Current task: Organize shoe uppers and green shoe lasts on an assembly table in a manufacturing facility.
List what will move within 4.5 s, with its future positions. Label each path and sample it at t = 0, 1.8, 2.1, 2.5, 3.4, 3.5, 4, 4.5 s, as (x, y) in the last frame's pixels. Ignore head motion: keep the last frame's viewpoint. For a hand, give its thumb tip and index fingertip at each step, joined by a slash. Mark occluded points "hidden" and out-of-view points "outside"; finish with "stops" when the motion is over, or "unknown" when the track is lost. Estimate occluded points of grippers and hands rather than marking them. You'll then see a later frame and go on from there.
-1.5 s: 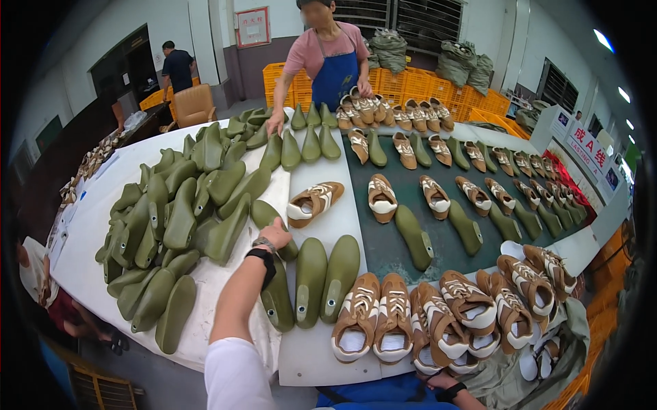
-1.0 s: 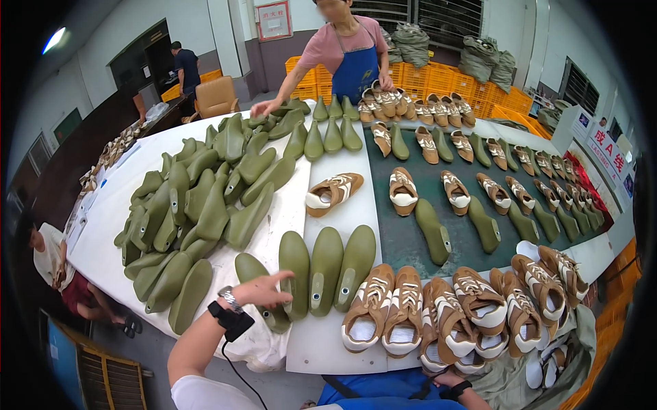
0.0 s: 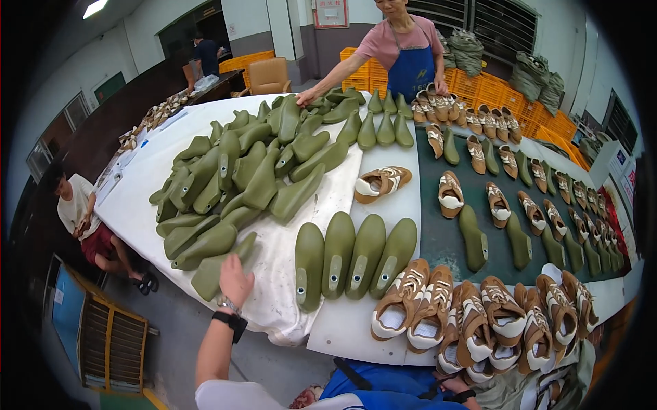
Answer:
green shoe last: (219, 270) (301, 253) hidden hidden hidden hidden hidden hidden
brown and white shoe upper: hidden hidden (540, 398) (540, 398) (535, 405) (533, 406) outside (532, 387)
left hand: (250, 275)/(236, 257) (280, 263)/(267, 241) outside/(480, 404) outside outside/(484, 403) outside/(483, 405) outside/(527, 398) (487, 395)/(506, 352)
right hand: (434, 373)/(439, 381) (445, 385)/(442, 391) (505, 401)/(519, 398) (504, 396)/(504, 394) (534, 409)/(532, 409) outside outside (569, 375)/(565, 367)

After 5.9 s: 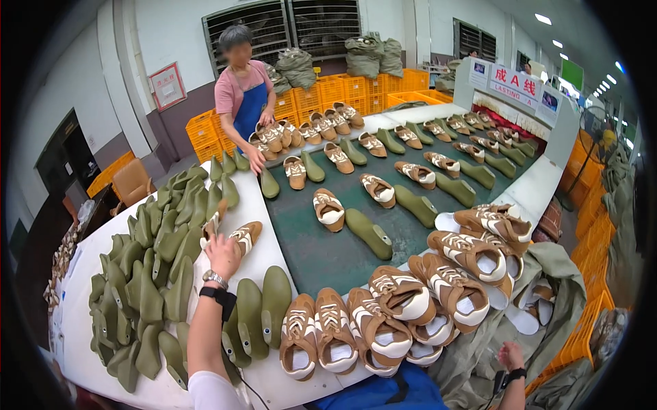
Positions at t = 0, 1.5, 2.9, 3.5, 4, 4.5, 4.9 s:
brown and white shoe upper: (215, 223) (230, 230) stops
brown and white shoe upper: hidden (539, 310) hidden hidden (322, 361) (387, 317) (418, 317)
left hand: (235, 257)/(233, 240) (412, 376)/(414, 332) (292, 330)/(290, 307) (261, 350)/(267, 330) (269, 357)/(251, 327) (281, 358)/(274, 335) (276, 321)/(272, 303)
right hand: (507, 343)/(505, 344) (486, 378)/(504, 360) (336, 400)/(338, 377) (348, 408)/(354, 388) (365, 396)/(367, 381) (407, 356)/(391, 344) (422, 395)/(415, 365)

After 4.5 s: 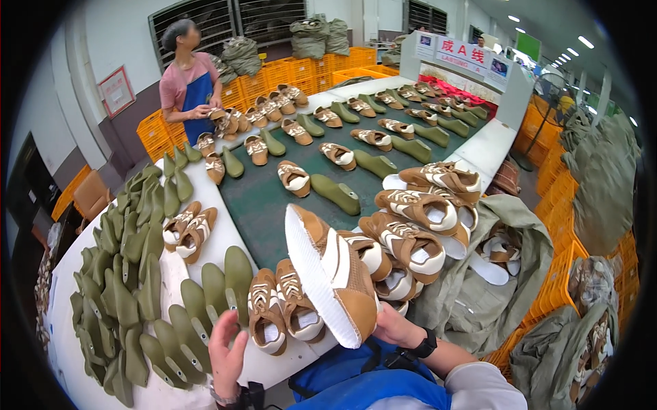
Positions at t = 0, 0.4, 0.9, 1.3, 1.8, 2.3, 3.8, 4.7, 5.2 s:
green shoe last: (239, 281) (239, 278) (266, 230) (281, 225) (305, 217) stops
brown and white shoe upper: (331, 275) (360, 274) (379, 271) (369, 266) (344, 240) (257, 194) (262, 200) stops
brown and white shoe upper: hidden hidden hidden hidden hidden hidden hidden (502, 254) (486, 277)
left hand: (244, 336)/(232, 313) (237, 303)/(230, 286) (272, 235)/(269, 229) (289, 232)/(280, 225) (341, 302)/(339, 278) (263, 249)/(249, 235) (348, 325)/(349, 304) (363, 306)/(364, 288) (353, 324)/(353, 306)
right hand: (365, 315)/(347, 306) (389, 353)/(375, 323) (396, 343)/(398, 306) (389, 339)/(389, 301) (363, 304)/(381, 283) (417, 291)/(419, 277) (468, 264)/(477, 258) (497, 259)/(513, 251) (461, 292)/(469, 289)

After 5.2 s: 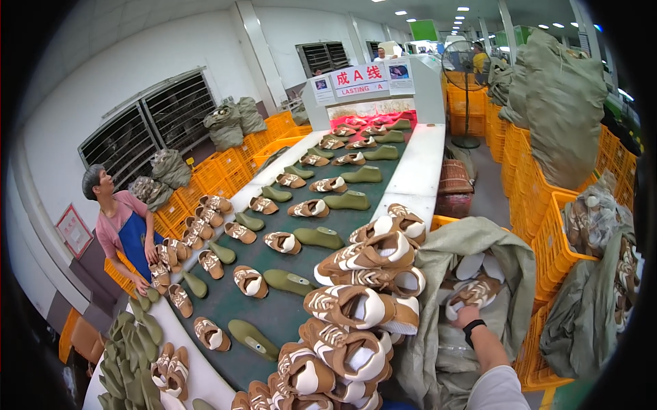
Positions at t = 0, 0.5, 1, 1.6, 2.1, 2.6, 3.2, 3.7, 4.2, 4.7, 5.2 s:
brown and white shoe upper: (474, 294) (460, 311) outside outside outside outside outside outside outside (148, 371) hidden
left hand: outside outside outside outside outside outside outside outside outside (152, 396)/(162, 396) outside
right hand: (454, 323)/(462, 315) (461, 364)/(461, 355) outside outside outside outside outside (312, 388)/(292, 394) outside (387, 387)/(382, 377) (469, 304)/(470, 296)

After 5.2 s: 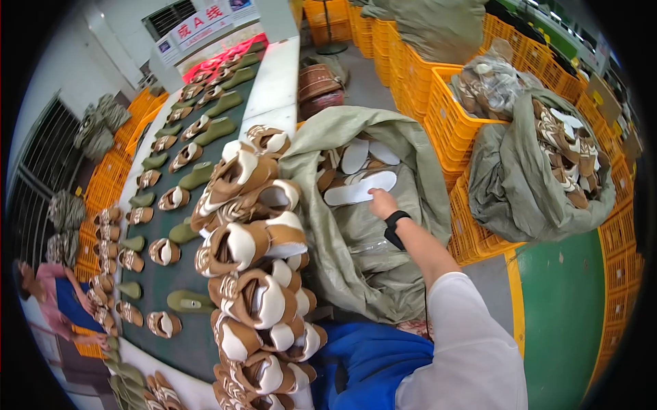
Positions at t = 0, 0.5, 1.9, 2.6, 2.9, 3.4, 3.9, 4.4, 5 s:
green shoe last: outside outside outside outside outside (179, 379) (187, 361) (195, 343) (195, 343)
brown and white shoe upper: (360, 189) (367, 190) outside outside stops
left hand: outside outside outside outside outside (193, 378)/(177, 373) (208, 377)/(194, 368) outside outside
right hand: (373, 200)/(370, 193) (335, 195)/(335, 185) outside/(288, 405) (298, 393)/(288, 389) (309, 392)/(300, 389) (336, 377)/(328, 374) (334, 369)/(329, 365) (333, 389)/(327, 387) (337, 368)/(332, 364)

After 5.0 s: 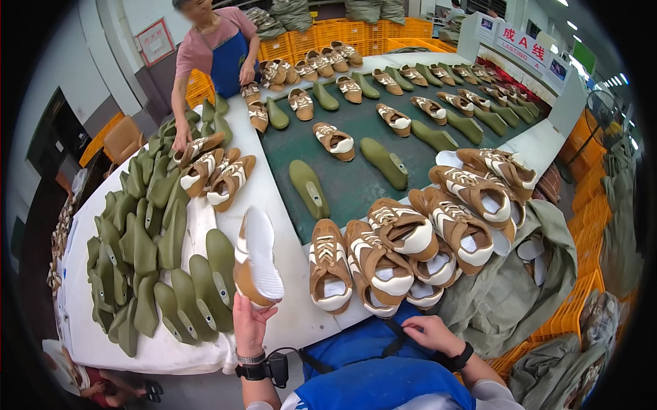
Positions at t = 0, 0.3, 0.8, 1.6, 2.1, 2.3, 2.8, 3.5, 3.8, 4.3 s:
brown and white shoe upper: (257, 258) (259, 269) (267, 266) (275, 161) (284, 156) stops
gray-green woven sack: (511, 279) (507, 279) (508, 287) (528, 287) (503, 288) (502, 284) (498, 281) (503, 277) (500, 282) (507, 283)
left hand: (244, 295)/(252, 286) (227, 297)/(243, 288) (241, 293)/(246, 296) (281, 179)/(274, 168) (335, 243)/(342, 210) (435, 365)/(453, 350) (450, 351)/(459, 338) (442, 350)/(451, 337) (438, 358)/(449, 345) (490, 310)/(490, 302)
right hand: (407, 331)/(405, 325) (466, 303)/(469, 297) (458, 298)/(475, 282) (461, 299)/(467, 294) (460, 291)/(466, 284) (465, 291)/(467, 286) (551, 297)/(575, 295) (572, 273)/(569, 266) (563, 279)/(554, 270) (473, 352)/(467, 353)

